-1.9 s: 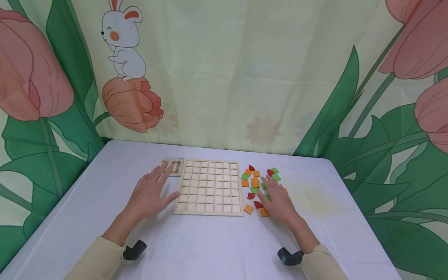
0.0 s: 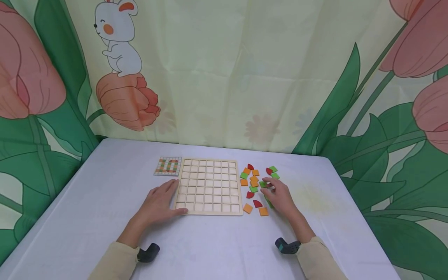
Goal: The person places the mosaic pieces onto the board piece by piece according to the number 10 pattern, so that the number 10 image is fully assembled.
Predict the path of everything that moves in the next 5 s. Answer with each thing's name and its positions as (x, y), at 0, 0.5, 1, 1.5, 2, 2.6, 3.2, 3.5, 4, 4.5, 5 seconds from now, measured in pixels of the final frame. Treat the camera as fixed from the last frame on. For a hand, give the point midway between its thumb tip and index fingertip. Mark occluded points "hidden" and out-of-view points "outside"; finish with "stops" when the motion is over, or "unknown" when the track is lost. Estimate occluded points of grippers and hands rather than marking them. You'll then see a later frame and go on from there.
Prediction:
orange square tile: (254, 184) (254, 184) (254, 184) (254, 184) (253, 184) (249, 182) (242, 180) (236, 178) (226, 175) (221, 175) (213, 173)
right hand: (264, 185) (266, 185) (265, 184) (257, 183) (254, 184) (251, 182) (243, 180) (238, 179) (229, 176) (222, 174) (216, 174)

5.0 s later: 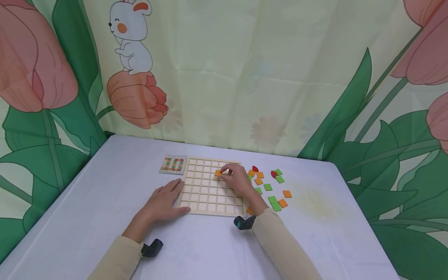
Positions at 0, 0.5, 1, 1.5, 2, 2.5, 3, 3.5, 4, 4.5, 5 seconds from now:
orange square tile: (218, 173) (212, 172) (204, 171) (200, 169) (198, 168) (193, 168) stops
right hand: (221, 175) (215, 174) (208, 173) (204, 172) (201, 171) (196, 171) (193, 169) (195, 169) (205, 169) (218, 170) (233, 171)

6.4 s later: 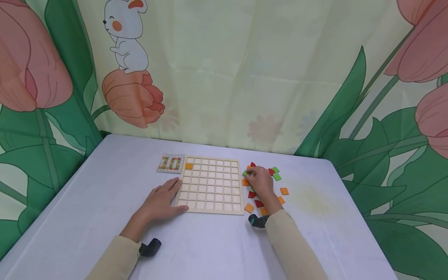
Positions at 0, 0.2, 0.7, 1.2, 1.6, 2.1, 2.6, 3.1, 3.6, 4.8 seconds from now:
green square tile: (245, 173) (243, 173) (235, 172) (227, 172) (218, 170) (210, 169) (201, 168) (195, 167) stops
right hand: (247, 174) (244, 173) (237, 173) (229, 173) (221, 172) (212, 171) (204, 169) (198, 168) (198, 168) (224, 169)

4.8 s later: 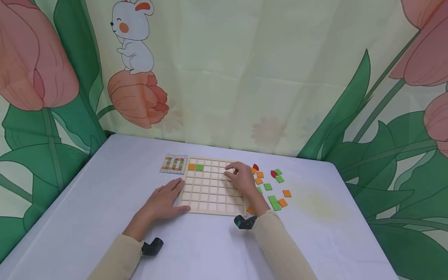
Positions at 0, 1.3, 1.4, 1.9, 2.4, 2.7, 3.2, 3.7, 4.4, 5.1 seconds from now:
orange square tile: hidden (248, 184) (248, 184) (248, 183) (241, 179) (236, 178) (223, 177) (212, 177) (203, 176) (198, 174)
right hand: (227, 171) (250, 185) (249, 185) (249, 184) (244, 180) (239, 180) (226, 179) (214, 179) (206, 178) (201, 176)

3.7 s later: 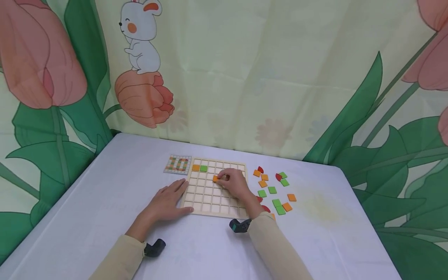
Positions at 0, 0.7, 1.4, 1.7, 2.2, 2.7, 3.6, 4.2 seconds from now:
orange square tile: (216, 179) (207, 177) (202, 175) stops
right hand: (218, 181) (210, 180) (205, 178) (204, 178) (206, 177) (216, 180) (235, 184) (248, 186)

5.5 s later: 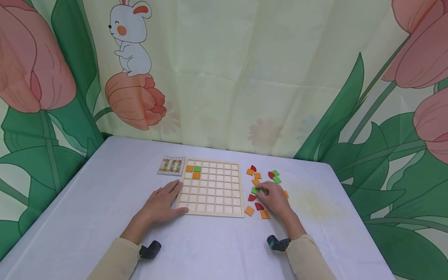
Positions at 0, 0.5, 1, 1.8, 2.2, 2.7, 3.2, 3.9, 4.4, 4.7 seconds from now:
green square tile: (255, 191) (250, 189) (241, 187) (225, 185) (219, 186) (212, 185) (206, 185) (198, 183) (195, 182) (194, 182)
right hand: (257, 192) (253, 190) (244, 189) (228, 187) (222, 188) (214, 187) (208, 187) (201, 185) stops

